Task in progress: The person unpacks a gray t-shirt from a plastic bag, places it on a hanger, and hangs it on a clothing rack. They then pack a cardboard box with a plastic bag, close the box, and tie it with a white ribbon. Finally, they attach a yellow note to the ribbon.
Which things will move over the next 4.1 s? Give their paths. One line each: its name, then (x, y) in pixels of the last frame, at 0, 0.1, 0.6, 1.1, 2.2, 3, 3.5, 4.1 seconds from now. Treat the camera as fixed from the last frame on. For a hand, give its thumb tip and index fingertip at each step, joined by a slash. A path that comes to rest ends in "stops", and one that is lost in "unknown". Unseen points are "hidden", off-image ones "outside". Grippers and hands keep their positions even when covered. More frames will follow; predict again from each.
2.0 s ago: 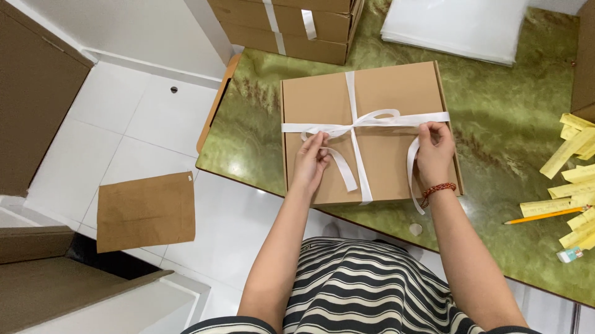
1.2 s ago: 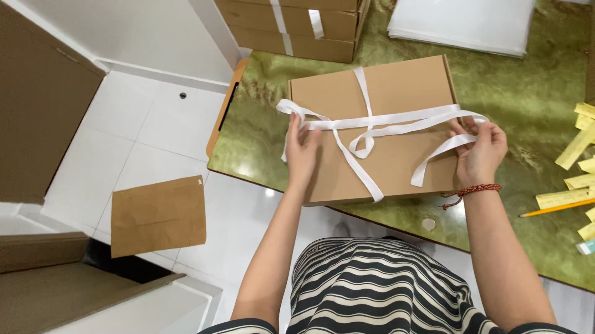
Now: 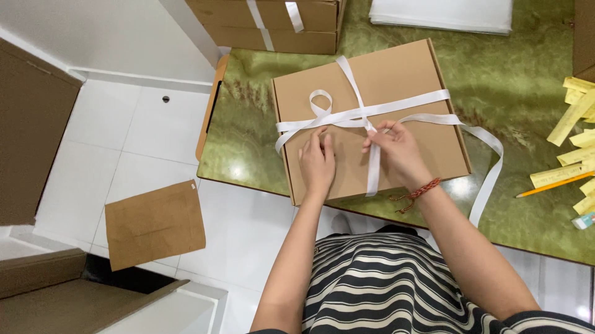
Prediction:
brown cardboard box: (370, 122) (369, 122) (360, 128) (366, 126) (366, 124) (370, 126) (362, 125) (353, 118)
white ribbon: (361, 116) (362, 113) (452, 115) (411, 111) (375, 112) (360, 109) (356, 112) (343, 108)
left hand: (327, 136)/(326, 129) (331, 137)/(332, 134) (335, 141)/(340, 139) (335, 141)/(341, 138) (355, 57)/(351, 65) (292, 97)/(280, 81) (324, 112)/(317, 95) (319, 113)/(305, 101)
right hand: (368, 132)/(375, 125) (399, 121)/(405, 107) (566, 93)/(577, 82) (392, 120)/(403, 97) (383, 119)/(390, 103) (380, 123)/(387, 110) (428, 152)/(444, 134) (442, 132)/(457, 137)

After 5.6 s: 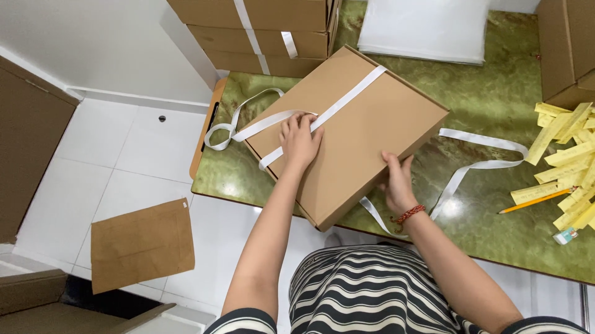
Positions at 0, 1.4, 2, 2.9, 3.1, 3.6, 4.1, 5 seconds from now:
brown cardboard box: (342, 135) (436, 111) (410, 97) (494, 259) stops
white ribbon: (302, 119) (308, 178) (313, 194) (362, 243) (422, 286) (446, 292) outside outside
left hand: (323, 129)/(315, 121) (279, 127)/(276, 127) (304, 169)/(306, 168) (362, 242)/(361, 238) (375, 264)/(375, 259) (461, 296)/(453, 280) (463, 320)/(461, 312) (412, 330)/(410, 330)
right hand: (381, 148)/(410, 155) (474, 105)/(494, 122) (429, 140)/(425, 160) (445, 232)/(445, 230) (445, 304)/(459, 304) (464, 306)/(432, 286) outside/(463, 307) outside

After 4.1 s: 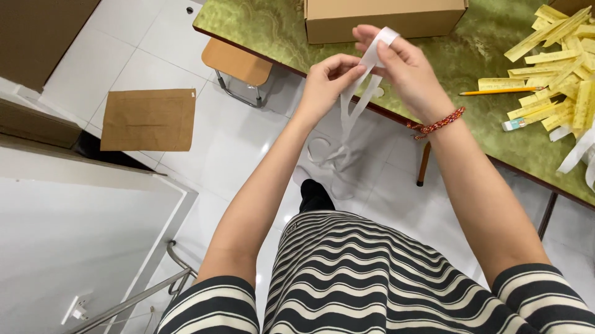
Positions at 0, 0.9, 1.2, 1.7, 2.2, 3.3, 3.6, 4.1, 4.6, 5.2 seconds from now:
white ribbon: (355, 97) (339, 116) (350, 111) (361, 85) (347, 93) (324, 89) (346, 69) (368, 66) (376, 39) (342, 91)
left hand: (364, 69)/(366, 66) (332, 115)/(330, 117) (346, 122)/(341, 118) (367, 120)/(366, 121) (364, 123)/(370, 135) (253, 4)/outside (281, 38)/(319, 31) (345, 61)/(399, 84) (389, 87)/(397, 84) (357, 18)/(389, 20)
right hand: (377, 45)/(360, 31) (355, 76)/(337, 63) (353, 88)/(335, 70) (374, 52)/(372, 18) (343, 46)/(323, 31) (390, 65)/(333, 122) (337, 89)/(320, 79) (371, 9)/outside (385, 7)/outside (369, 86)/(322, 108)

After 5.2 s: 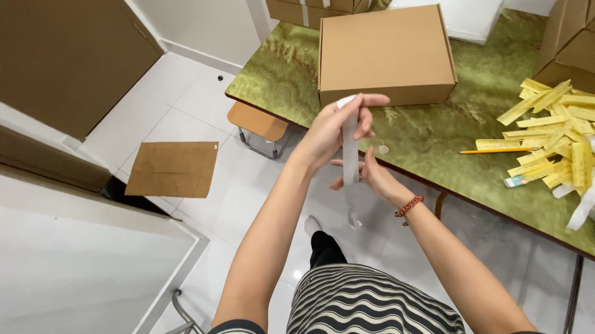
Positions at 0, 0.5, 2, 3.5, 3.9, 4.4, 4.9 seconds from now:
white ribbon: (351, 148) (334, 162) (366, 165) (459, 178) outside outside outside
left hand: (360, 95)/(386, 96) (297, 107)/(304, 95) (381, 178)/(408, 186) (481, 127)/(516, 155) outside outside outside
right hand: (374, 145)/(333, 161) (363, 180)/(354, 202) (361, 122)/(350, 118) (420, 214)/(428, 189) (537, 196)/(543, 186) outside outside

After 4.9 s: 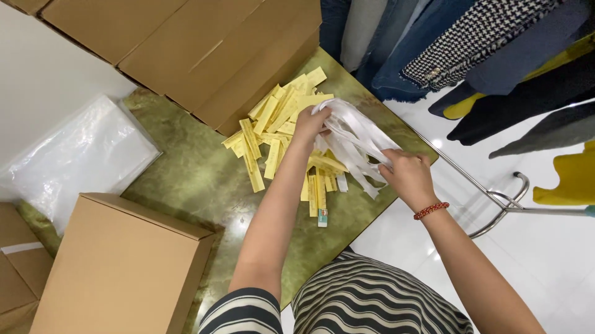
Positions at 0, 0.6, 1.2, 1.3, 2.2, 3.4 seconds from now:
brown cardboard box: (121, 271) (121, 271) (121, 271) (121, 271) (134, 288) outside
white ribbon: (355, 137) (354, 148) (362, 172) (362, 172) hidden hidden
left hand: (331, 109)/(326, 109) (312, 138)/(304, 133) (258, 289)/(255, 288) (251, 319)/(248, 315) outside outside
right hand: (381, 168)/(381, 156) (369, 170)/(369, 157) (307, 255)/(294, 252) (287, 264)/(273, 258) (206, 240)/(206, 235) (206, 307)/(209, 291)

